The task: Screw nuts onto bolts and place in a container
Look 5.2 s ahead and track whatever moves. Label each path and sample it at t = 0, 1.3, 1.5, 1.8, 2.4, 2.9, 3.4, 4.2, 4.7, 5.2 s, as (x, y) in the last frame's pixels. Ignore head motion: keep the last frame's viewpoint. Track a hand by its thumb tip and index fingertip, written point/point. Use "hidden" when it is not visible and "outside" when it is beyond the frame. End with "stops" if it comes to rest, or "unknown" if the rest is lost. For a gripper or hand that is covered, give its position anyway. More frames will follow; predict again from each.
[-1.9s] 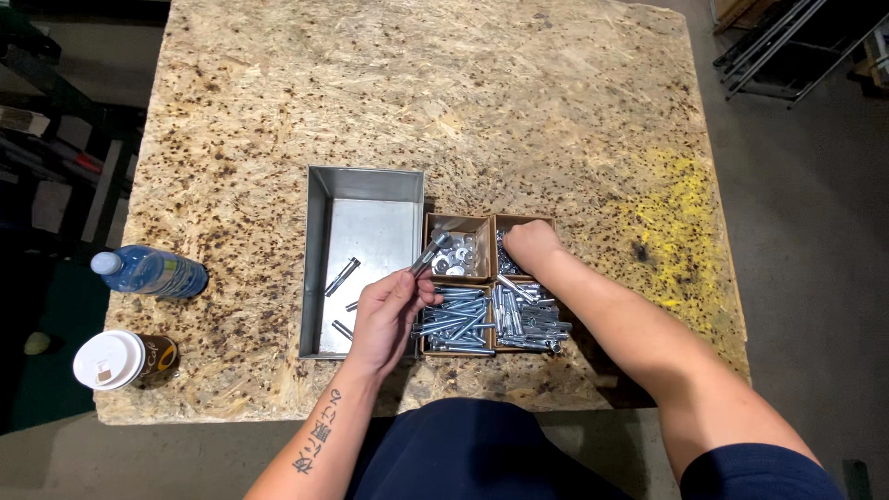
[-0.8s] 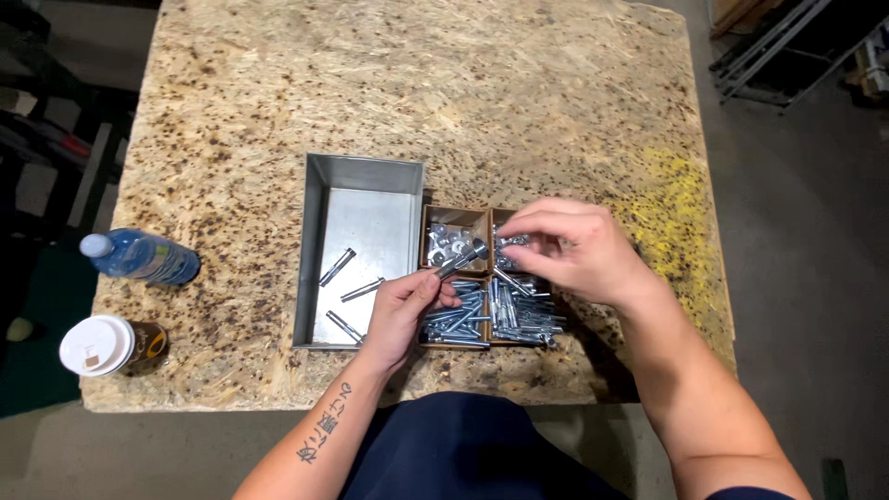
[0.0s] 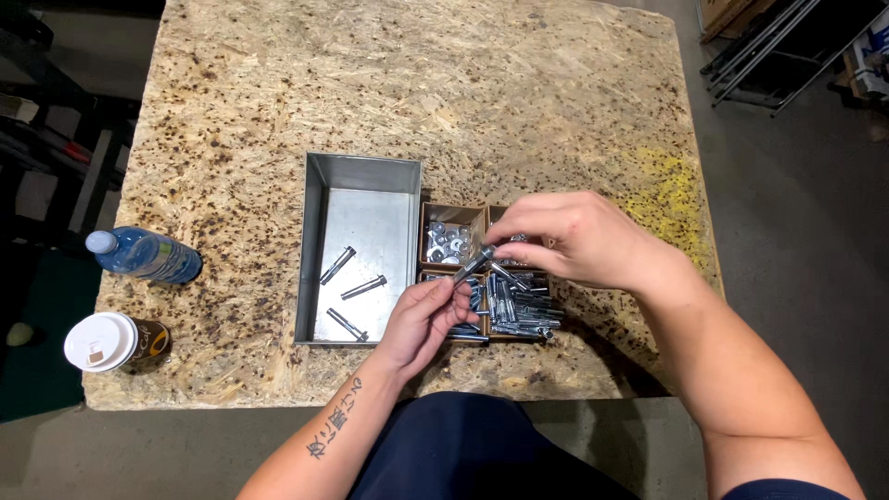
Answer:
steel bolt with sleeve and washer: (472, 265) (492, 267) (495, 270) (494, 264) (493, 259) (487, 257) (493, 260) stops
small hex nut: (490, 250) (516, 249) (520, 254) (519, 247) (516, 246) (509, 242) (518, 247) stops
left hand: (449, 279)/(472, 287) (466, 279)/(490, 289) (469, 280)/(493, 292) (467, 274)/(490, 301) (466, 249)/(486, 274) (460, 247)/(479, 274) (462, 249)/(485, 278) stops
right hand: (495, 249)/(486, 241) (508, 259)/(515, 244) (520, 256)/(518, 250) (526, 248)/(510, 239) (498, 259)/(531, 250) (502, 254)/(523, 236) (514, 252)/(539, 248) (526, 251)/(498, 230) (515, 267)/(535, 249) (518, 273)/(544, 255)

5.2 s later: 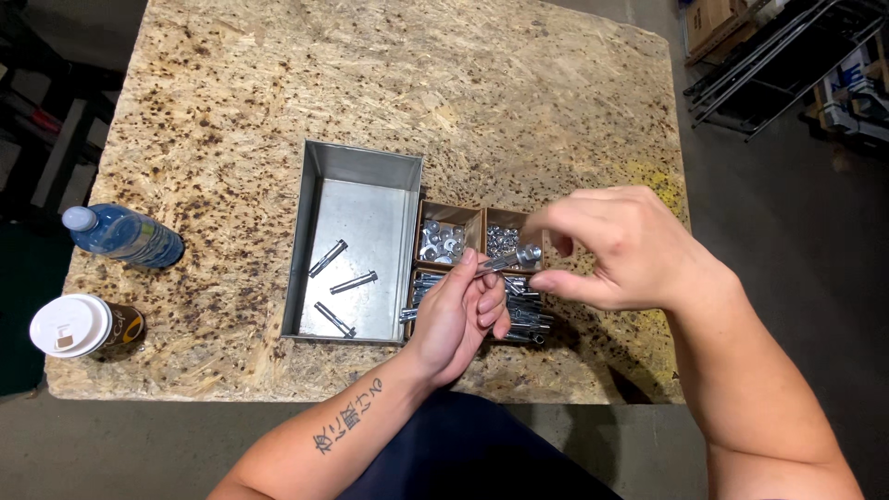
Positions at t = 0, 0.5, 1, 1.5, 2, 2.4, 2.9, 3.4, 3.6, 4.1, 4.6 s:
steel bolt with sleeve and washer: (504, 261) (497, 257) (502, 259) (491, 260) (503, 262) (513, 259) (364, 277) hidden hidden hidden (365, 295)
small hex nut: (532, 254) (522, 244) (522, 252) (506, 250) (507, 256) (514, 256) (375, 278) hidden hidden hidden hidden
left hand: (469, 251)/(489, 281) (462, 247)/(483, 277) (463, 250)/(484, 279) (464, 251)/(482, 280) (469, 254)/(487, 284) (462, 251)/(481, 279) (349, 279)/(350, 279) (418, 298)/(416, 289) (417, 303)/(420, 291) (402, 333)/(397, 315) (399, 336)/(394, 324)
right hand: (530, 276)/(552, 260) (558, 289)/(539, 210) (553, 286)/(524, 213) (586, 279)/(545, 263) (535, 280)/(520, 235) (525, 255)/(538, 236) (558, 293)/(560, 282) (513, 298)/(517, 292) (513, 299)/(517, 293) (516, 301)/(520, 295) (521, 301)/(527, 299)

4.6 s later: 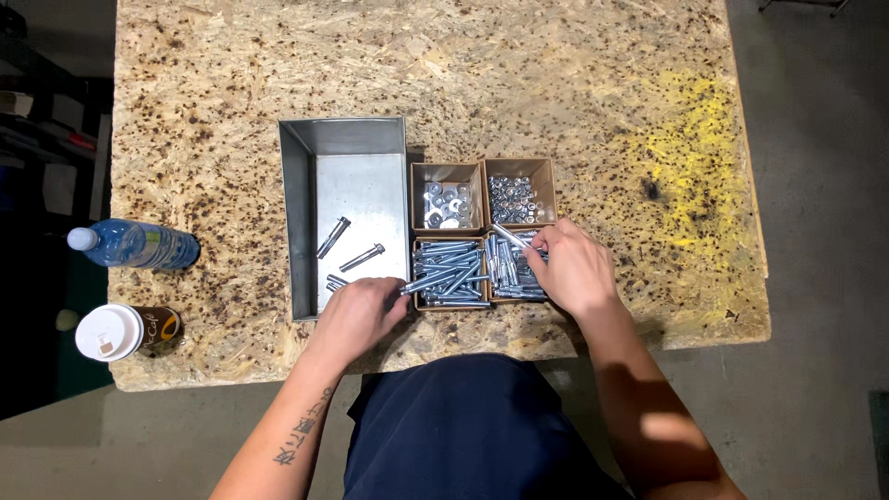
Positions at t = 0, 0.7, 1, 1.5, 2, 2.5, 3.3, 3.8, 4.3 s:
long steel bolt: (425, 282) (428, 282) (422, 281) (402, 289) (432, 268) (452, 248) (455, 250) (465, 280) (417, 262)
slotted metal sleeve: (513, 237) (534, 232) (548, 224) (545, 224) (540, 232) (517, 242) (516, 244) (471, 277) (417, 259)
left hand: (404, 310)/(400, 297) (407, 302)/(406, 292) (402, 299)/(404, 287) (420, 289)/(422, 279) (409, 275)/(412, 269) (415, 251)/(421, 245) (414, 249)/(424, 244) (451, 265)/(479, 265) (403, 249)/(417, 267)
right hand: (529, 258)/(537, 255) (554, 251)/(555, 236) (572, 238)/(572, 225) (571, 236)/(572, 225) (569, 240)/(567, 226) (549, 246)/(544, 234) (548, 240)/(544, 229) (472, 280)/(472, 263) (521, 198)/(520, 197)

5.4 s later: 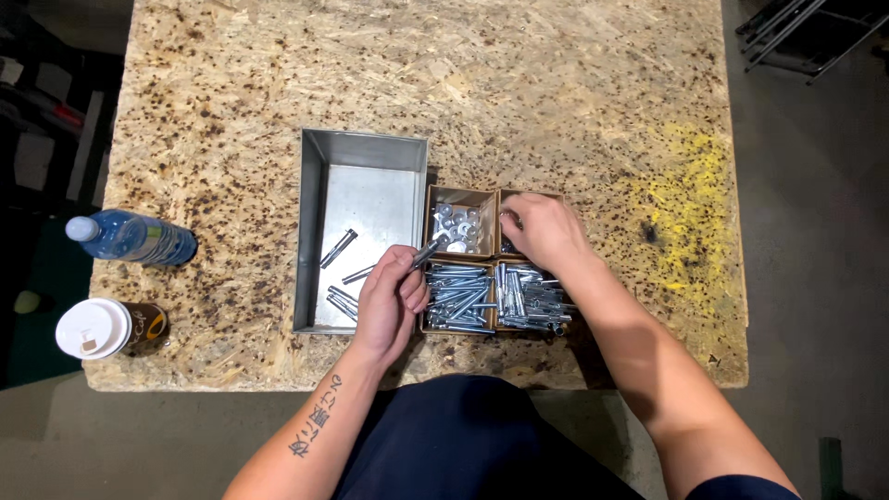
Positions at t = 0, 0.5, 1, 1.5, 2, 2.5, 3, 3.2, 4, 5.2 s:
long steel bolt: (425, 254) (412, 272) (437, 262) (455, 264) (433, 263) (431, 261) (430, 263) (448, 268) (470, 291) (471, 287)
slotted metal sleeve: (428, 251) (412, 271) (435, 263) (455, 265) (433, 265) (430, 262) (429, 264) (448, 269) (470, 293) (471, 289)
flat steel washer: hidden hidden (454, 231) (467, 254) (441, 250) (438, 252) (439, 252) (459, 255) (481, 276) (486, 269)
small hex nut: hidden hidden hidden hidden hidden hidden (518, 208) (504, 236) (490, 278) (492, 266)
left hand: (407, 257)/(412, 262) (401, 272)/(405, 274) (422, 265)/(433, 262) (439, 263)/(451, 262) (420, 264)/(434, 264) (414, 268)/(423, 267) (413, 265)/(426, 263) (435, 265)/(443, 268) (462, 279)/(474, 287) (466, 275)/(481, 285)
right hand: (505, 229)/(507, 226) (457, 218)/(457, 224) (456, 233)/(459, 228) (466, 268)/(474, 259) (525, 231)/(520, 225) (515, 242)/(517, 238) (523, 229)/(519, 215) (507, 239)/(507, 220) (488, 280)/(490, 268) (513, 314)/(549, 286)

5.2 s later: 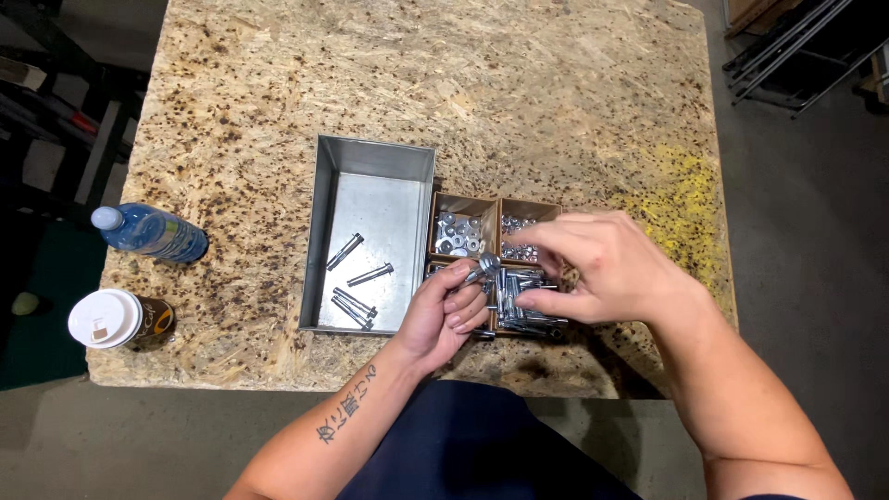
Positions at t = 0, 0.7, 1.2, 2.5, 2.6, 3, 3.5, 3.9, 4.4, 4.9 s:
long steel bolt: (475, 274) (476, 275) (384, 261) (364, 282) (364, 282) (364, 282) (364, 282) (364, 282) (364, 282) hidden
slotted metal sleeve: (475, 274) (475, 276) (384, 262) (362, 283) (362, 283) (362, 283) (362, 283) (362, 283) (362, 283) hidden
flat steel washer: (488, 264) (483, 267) (394, 267) hidden hidden hidden hidden hidden hidden hidden
small hex nut: (493, 261) (488, 264) (399, 265) hidden hidden hidden hidden hidden hidden hidden
long steel bolt: hidden hidden hidden (484, 281) (486, 283) (484, 278) (488, 282) (494, 290) (434, 283) (386, 274)
slotted metal sleeve: hidden hidden hidden (531, 281) (534, 284) (538, 284) (538, 287) (517, 287) (436, 283) (386, 275)
cardboard box of nuts: (529, 229) (529, 229) (529, 229) (529, 229) (529, 229) (529, 229) (529, 229) (529, 229) (529, 233) (583, 239)
left hand: (468, 269)/(483, 279) (463, 268)/(456, 284) (369, 259)/(371, 261) (458, 283)/(458, 276) (461, 285)/(460, 277) (457, 282)/(457, 275) (460, 281)/(462, 277) (473, 278)/(493, 288) (427, 259)/(441, 283) (375, 250)/(387, 276)
right hand: (514, 298)/(547, 275) (513, 297)/(501, 243) (565, 284)/(561, 280) (551, 293)/(542, 281) (551, 294)/(543, 281) (552, 290)/(545, 281) (553, 291)/(543, 284) (519, 293)/(510, 280) (552, 247)/(565, 252) (611, 254)/(614, 260)

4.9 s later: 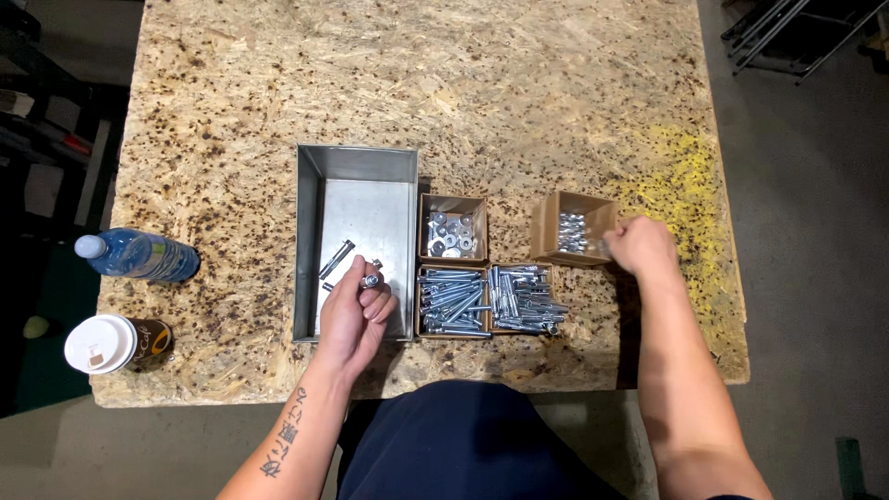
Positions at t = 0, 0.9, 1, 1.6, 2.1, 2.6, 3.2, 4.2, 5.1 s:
long steel bolt: (371, 281) (373, 286) (378, 284) (388, 283) (372, 280) (348, 256) (325, 270) (380, 253) (419, 252)
slotted metal sleeve: (371, 282) (373, 286) (378, 284) (388, 283) (372, 280) (348, 256) (325, 270) (380, 253) (419, 252)
cardboard box of nuts: (575, 229) (597, 225) (597, 225) (594, 235) (595, 228) (592, 139) (477, 192) (448, 230) (448, 230)
cardboard box of washers: (453, 229) (515, 229) (524, 231) stops
left hand: (358, 257)/(371, 283) (360, 259)/(373, 288) (365, 257)/(378, 286) (377, 256)/(389, 282) (358, 255)/(370, 280) (332, 233)/(344, 258) (306, 249)/(322, 275) (355, 245)/(372, 261) (401, 254)/(409, 260)
right hand: (604, 242)/(609, 248) (540, 233)/(554, 232) (550, 234)/(563, 237) (564, 209)/(574, 228) (570, 237)/(580, 245) (575, 179)/(590, 187) (479, 234)/(486, 233) (445, 234)/(447, 238) (461, 246)/(457, 231)

